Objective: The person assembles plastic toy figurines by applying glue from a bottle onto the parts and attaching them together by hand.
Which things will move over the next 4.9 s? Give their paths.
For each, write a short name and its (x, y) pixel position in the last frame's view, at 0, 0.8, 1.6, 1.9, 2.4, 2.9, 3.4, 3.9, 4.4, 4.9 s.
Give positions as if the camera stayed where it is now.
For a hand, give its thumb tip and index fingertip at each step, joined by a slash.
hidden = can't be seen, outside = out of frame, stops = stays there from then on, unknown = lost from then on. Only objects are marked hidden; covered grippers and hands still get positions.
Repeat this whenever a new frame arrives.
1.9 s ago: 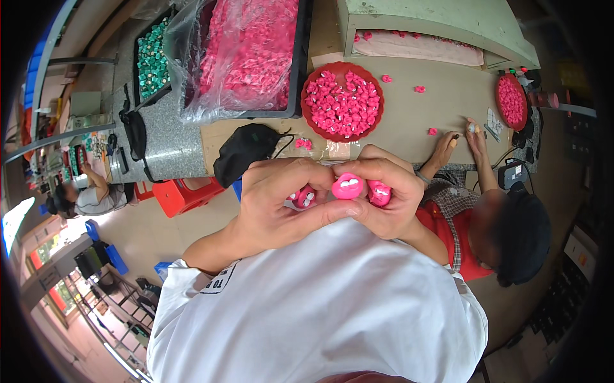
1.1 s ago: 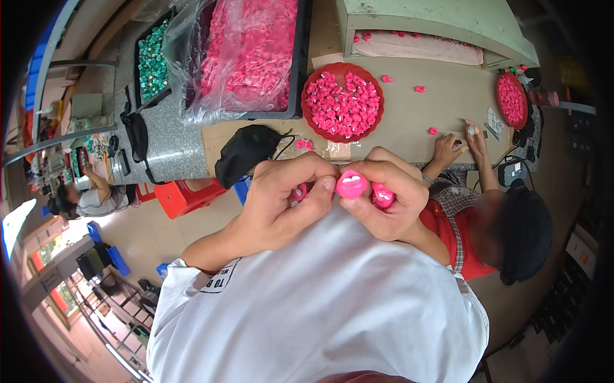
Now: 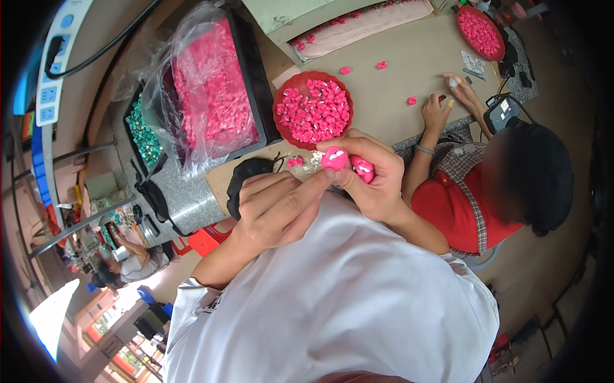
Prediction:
pink toy figurine: (334, 158) (350, 134) (375, 101) (380, 101) (383, 102) (383, 99) (377, 80) (359, 80) stops
pink toy figurine: (363, 169) (377, 151) (384, 116) (389, 115) (391, 117) (390, 113) (386, 91) (379, 147) (365, 170) (366, 187)
pink toy figurine: hidden hidden hidden hidden hidden (348, 137) (342, 135) (332, 133) (304, 159) (312, 184)
pink toy figurine: hidden hidden hidden hidden hidden (341, 134) (329, 133) (305, 132) (258, 159) (259, 197)
left hand: (310, 185)/(322, 166) (322, 169)/(336, 150) (366, 117)/(381, 103) (371, 117)/(386, 104) (375, 118)/(389, 106) (353, 129)/(360, 124) (339, 135)/(343, 128) (332, 143)/(333, 117) (293, 173)/(292, 135) (302, 205)/(298, 170)
right hand: (324, 175)/(323, 146) (348, 142)/(351, 122) (376, 109)/(371, 98) (380, 109)/(378, 99) (383, 110)/(382, 100) (380, 100)/(378, 99) (379, 82)/(388, 83) (345, 155)/(348, 132) (316, 166)/(324, 147) (315, 183)/(323, 163)

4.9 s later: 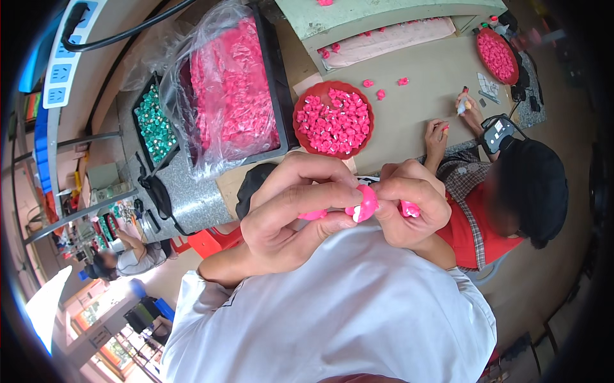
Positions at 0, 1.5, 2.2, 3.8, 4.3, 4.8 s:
pink toy figurine: (410, 209) (408, 223) (400, 235) hidden hidden hidden
pink toy figurine: (313, 214) (335, 228) (343, 231) hidden hidden hidden
pink toy figurine: hidden hidden hidden hidden (285, 196) (261, 239)
pink toy figurine: hidden hidden hidden hidden (312, 209) (304, 254)
left hand: (353, 223)/(358, 192) (337, 249)/(343, 207) (338, 245)/(316, 191) (319, 172)/(314, 164) (260, 194)/(290, 191) (233, 237)/(270, 236)
right hand: (360, 201)/(373, 184) (405, 232)/(392, 201) (369, 246)/(377, 219) (333, 127)/(337, 117) (335, 132)/(339, 124) (337, 142)/(341, 135)

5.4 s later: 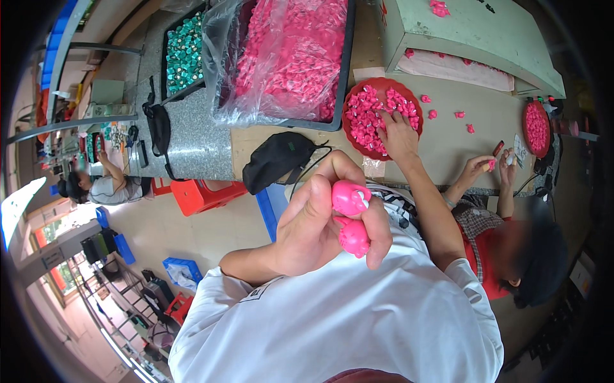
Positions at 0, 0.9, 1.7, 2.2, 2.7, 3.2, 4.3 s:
pink toy figurine: (350, 198) (409, 127) (441, 116) stops
pink toy figurine: (353, 237) (412, 158) (412, 136) (442, 156) (454, 190) (413, 159) hidden
left hand: (303, 171)/(351, 201) (412, 109)/(424, 128) (413, 145)/(417, 128) (434, 170)/(444, 138) (439, 205)/(456, 175) (407, 172)/(415, 149) (409, 176)/(415, 177)
right hand: (381, 127)/(384, 110) (423, 138)/(430, 121) (438, 124)/(444, 118) (451, 173)/(463, 148) (451, 203)/(468, 177) (423, 163)/(430, 142) (411, 165)/(421, 157)

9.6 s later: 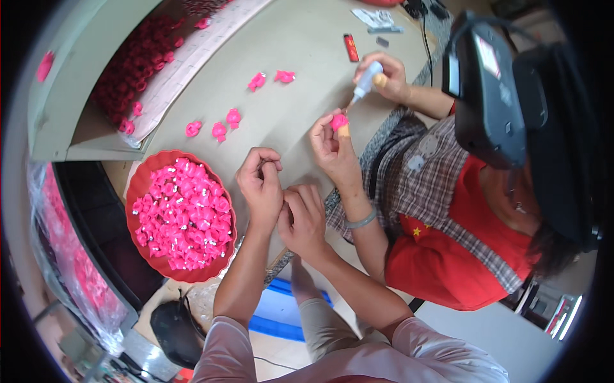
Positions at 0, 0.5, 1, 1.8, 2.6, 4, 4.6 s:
left hand: (265, 164)/(274, 161) (274, 159)/(279, 156) (276, 158)/(280, 155) (269, 157)/(276, 155) (265, 158)/(273, 157) (252, 153)/(259, 182) (283, 154)/(295, 176)
right hand: (285, 207)/(284, 198) (288, 202)/(288, 196) (289, 201)/(289, 195) (284, 206)/(285, 197) (279, 208)/(281, 198) (123, 230)/(135, 230) (291, 107)/(288, 86)

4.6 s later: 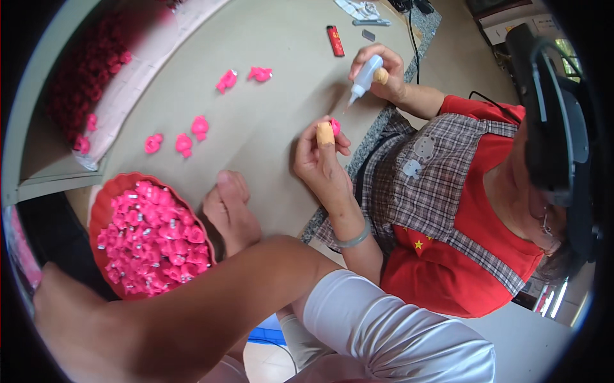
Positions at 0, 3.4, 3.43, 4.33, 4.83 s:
left hand: (253, 161)/(269, 187) (237, 165)/(225, 194) (235, 167)/(224, 195) (229, 169)/(224, 194) (261, 158)/(245, 166)
right hand: (264, 104)/(257, 74) (254, 100)/(246, 89) (249, 100)/(241, 90) (80, 280)/(65, 255) (204, 164)/(200, 116)

